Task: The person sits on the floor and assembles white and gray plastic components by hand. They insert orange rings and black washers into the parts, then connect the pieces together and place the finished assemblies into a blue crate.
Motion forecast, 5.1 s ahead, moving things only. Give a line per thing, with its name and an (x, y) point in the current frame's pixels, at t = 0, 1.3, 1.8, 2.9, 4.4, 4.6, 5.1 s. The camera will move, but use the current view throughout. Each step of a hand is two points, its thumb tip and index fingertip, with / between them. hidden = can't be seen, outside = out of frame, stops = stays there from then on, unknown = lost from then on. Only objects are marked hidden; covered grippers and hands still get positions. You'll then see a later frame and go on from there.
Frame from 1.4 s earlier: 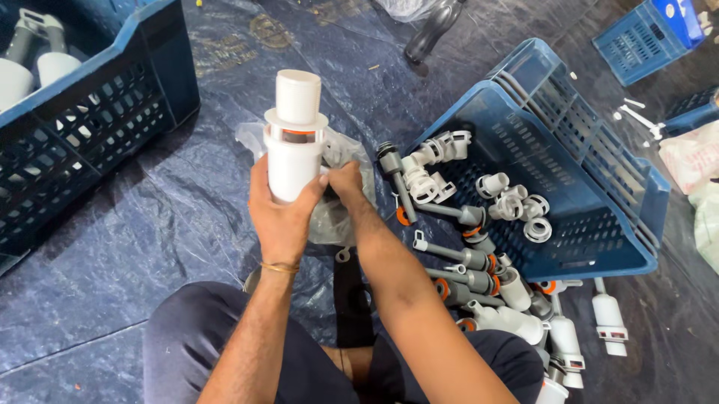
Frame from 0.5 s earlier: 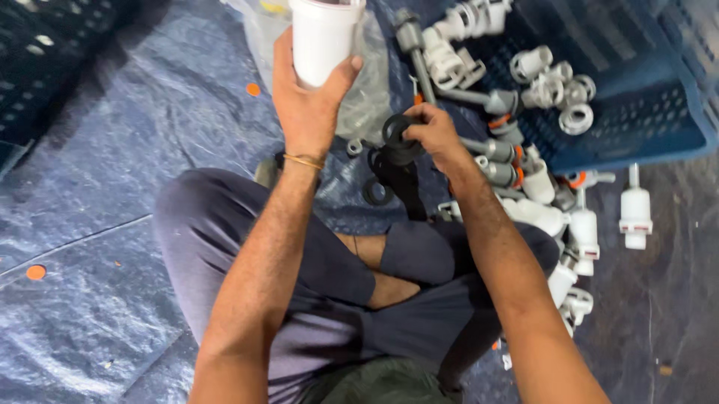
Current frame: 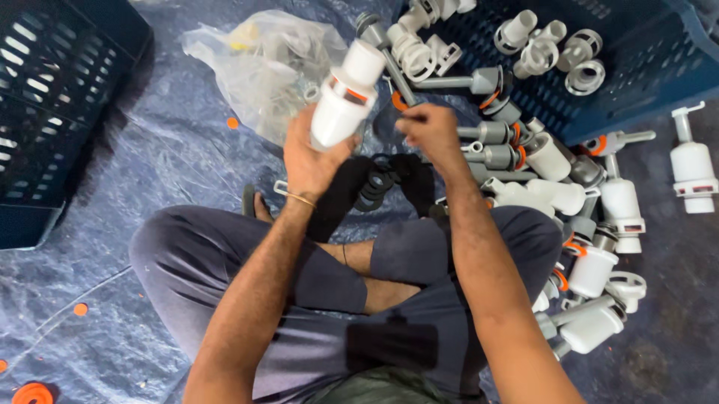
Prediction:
white flush valve assembly: (346, 98) (404, 128) (393, 143) hidden hidden hidden hidden
white valve body with gray stem: (546, 155) (546, 155) (546, 155) hidden (547, 137) (525, 125) (447, 86)
black rubber washer: (411, 117) (415, 109) (398, 128) hidden hidden hidden hidden
left hand: (356, 140)/(326, 108) (400, 172)/(379, 135) (401, 186)/(403, 145) (118, 62)/(99, 58) (306, 98)/(302, 95) (301, 103)/(297, 100) (348, 115)/(346, 105)
right hand: (401, 125)/(403, 117) (411, 104)/(408, 94) (395, 127)/(392, 111) (416, 90)/(415, 88) (518, 136)/(543, 116) (512, 123)/(524, 109) (434, 101)/(469, 62)

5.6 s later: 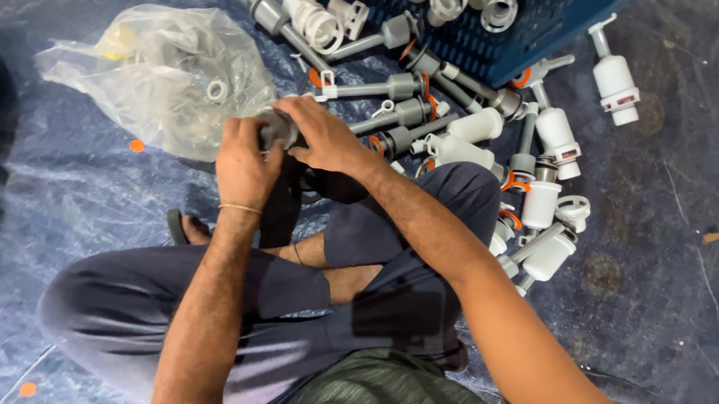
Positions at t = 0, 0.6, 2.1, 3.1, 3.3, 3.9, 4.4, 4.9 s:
white valve body with gray stem: (276, 130) (236, 120) (296, 119) (263, 117) (270, 113) (252, 96) (242, 102) (258, 99)
gray plunger tube: (384, 88) (384, 88) (384, 88) (297, 86) (216, 151) (214, 155) (238, 154) (251, 148)
gray plunger with white loop and orange seal: (400, 114) (400, 114) (341, 108) (454, 89) stops
orange rubber ring: (426, 83) (426, 83) (426, 83) hidden hidden (277, 111) (288, 108) (302, 112)
left hand: (280, 142)/(264, 123) (219, 125)/(210, 118) (294, 149)/(295, 128) (281, 141)/(286, 132) (198, 129)/(237, 116) (195, 138)/(207, 108) (210, 142)/(247, 115) (225, 130)/(254, 115)
right hand: (293, 155)/(277, 105) (398, 71)/(412, 51) (344, 109)/(350, 109) (328, 117)/(339, 79) (269, 174)/(267, 138) (288, 127)/(280, 118) (302, 116)/(301, 115) (310, 108)/(311, 110)

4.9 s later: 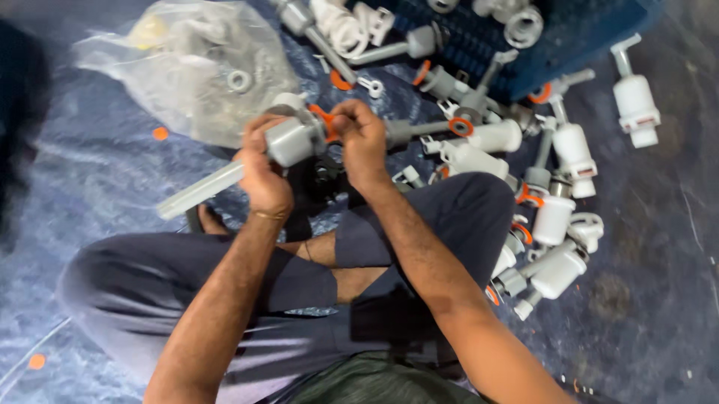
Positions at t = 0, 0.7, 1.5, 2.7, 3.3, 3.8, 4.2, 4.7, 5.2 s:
white valve body with gray stem: (286, 107) (301, 116) (302, 132) (293, 127) (303, 146) (303, 151) (312, 147) (297, 151) (197, 105)
gray plunger tube: (272, 151) (277, 153) (392, 75) (393, 93) stops
orange rubber ring: (325, 120) (335, 120) (441, 71) (298, 136) (304, 144) (302, 148) (310, 144) (275, 148) (117, 126)
left hand: (251, 133)/(279, 120) (265, 137)/(294, 130) (261, 131)/(296, 114) (300, 147)/(290, 133) (292, 143)/(284, 137) (289, 130)/(277, 127) (296, 134)/(285, 121) (275, 138)/(270, 124) (98, 113)/(114, 109)
right hand: (332, 116)/(333, 118) (342, 102)/(338, 109) (466, 67)/(460, 71) (306, 145)/(318, 131) (319, 140)/(323, 134) (314, 134)/(321, 139) (313, 144)/(323, 126) (346, 123)/(339, 105) (326, 146)/(331, 125)

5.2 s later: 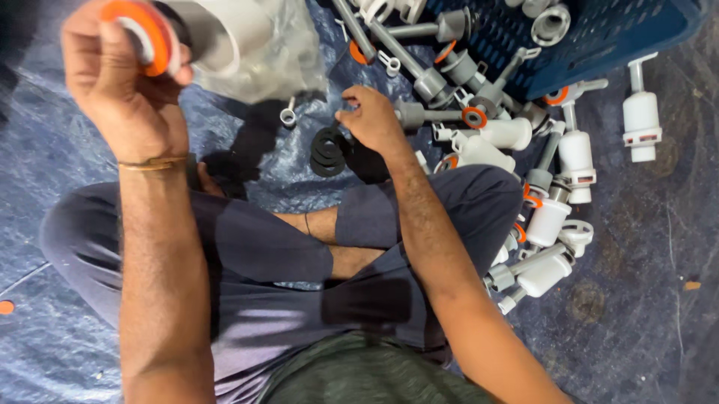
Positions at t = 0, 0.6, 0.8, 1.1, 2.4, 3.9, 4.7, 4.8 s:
white valve body with gray stem: (219, 36) (160, 3) (182, 12) (269, 68) (297, 49) (295, 53) stops
orange rubber ring: (137, 36) (195, 25) (241, 43) (324, 93) (330, 91) (330, 95) (327, 99) (327, 101)
white slotted valve base: hidden outside (320, 31) (336, 119) (337, 114) (338, 118) (333, 121) (333, 123)
left hand: (110, 23)/(127, 24) (175, 24)/(165, 1) (225, 53)/(225, 26) (323, 113)/(315, 77) (327, 107)/(320, 74) (331, 111)/(330, 83) (325, 115)/(323, 89) (325, 116)/(325, 88)
right hand: (338, 112)/(346, 92) outside (348, 25)/outside (352, 93)/(351, 77) (350, 91)/(340, 82) (347, 94)/(342, 83) (344, 95)/(341, 90) (342, 97)/(339, 91)

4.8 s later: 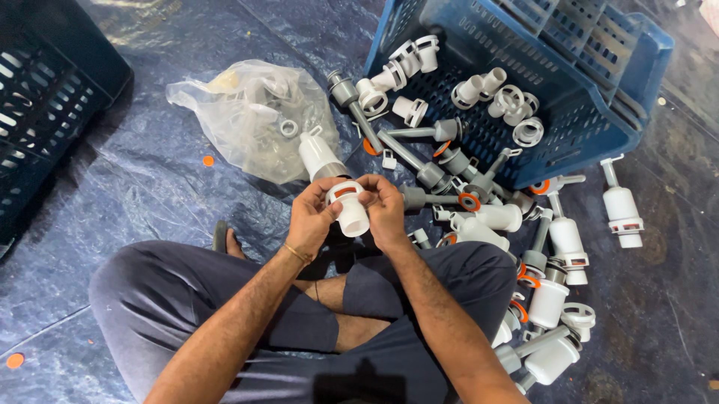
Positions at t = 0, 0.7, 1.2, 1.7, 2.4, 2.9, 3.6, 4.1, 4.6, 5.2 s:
white valve body with gray stem: (321, 158) (325, 163) (334, 143) (371, 165) (308, 194) (315, 185) (314, 188) (313, 194) (318, 200) (314, 183)
orange rubber ring: (345, 192) (345, 198) (348, 193) (346, 203) (341, 218) (349, 213) hidden hidden hidden hidden
white slotted valve base: (349, 210) (347, 213) (354, 206) (370, 199) (341, 218) (347, 213) (346, 225) (337, 229) (340, 237) (337, 210)
left hand: (343, 204)/(344, 182) (342, 202)/(343, 188) (350, 201)/(352, 180) (330, 213)/(346, 202) (305, 167)/(288, 165) (319, 169)/(299, 158) (322, 178)/(304, 159) (319, 178)/(308, 161) (317, 195)/(321, 160) (338, 190)/(316, 165)
right hand: (358, 189)/(355, 185) (350, 196)/(352, 186) (362, 188)/(363, 177) (351, 212)/(371, 161) (319, 229)/(343, 177) (318, 226)/(344, 178) (338, 215)/(324, 212) (316, 240)/(317, 213) (344, 237)/(317, 226) (314, 229)/(328, 196)

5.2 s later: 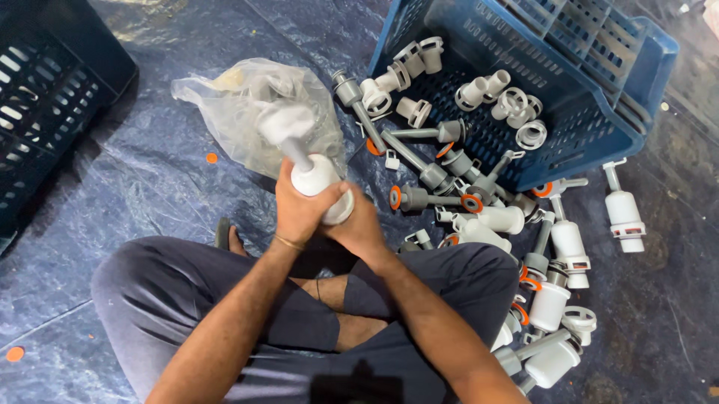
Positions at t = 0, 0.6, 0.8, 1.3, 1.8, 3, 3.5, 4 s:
white valve body with gray stem: (317, 182) (320, 184) (317, 190) (341, 176) (291, 141) (361, 192) (375, 215) (344, 163)
black rubber washer: (362, 204) (362, 204) (362, 204) (350, 204) (340, 204) (421, 172) (406, 186) (361, 137)
orange rubber ring: hidden hidden hidden (372, 199) (301, 104) (391, 183) (404, 199) (351, 136)
white slotted valve base: (339, 209) (344, 207) (335, 219) (364, 210) (311, 88) (401, 176) (410, 183) (359, 127)
left hand: (342, 189)/(320, 164) (348, 186)/(320, 162) (340, 190)/(318, 173) (313, 192)/(331, 147) (313, 167)/(275, 145) (358, 214)/(346, 180) (373, 243)/(382, 227) (360, 189)/(340, 176)
right hand: (316, 227)/(331, 194) (318, 227)/(331, 195) (314, 240)/(319, 213) (347, 215)/(348, 195) (337, 228)/(333, 201) (425, 153)/(427, 162) (413, 192)/(392, 177) (397, 150)/(378, 155)

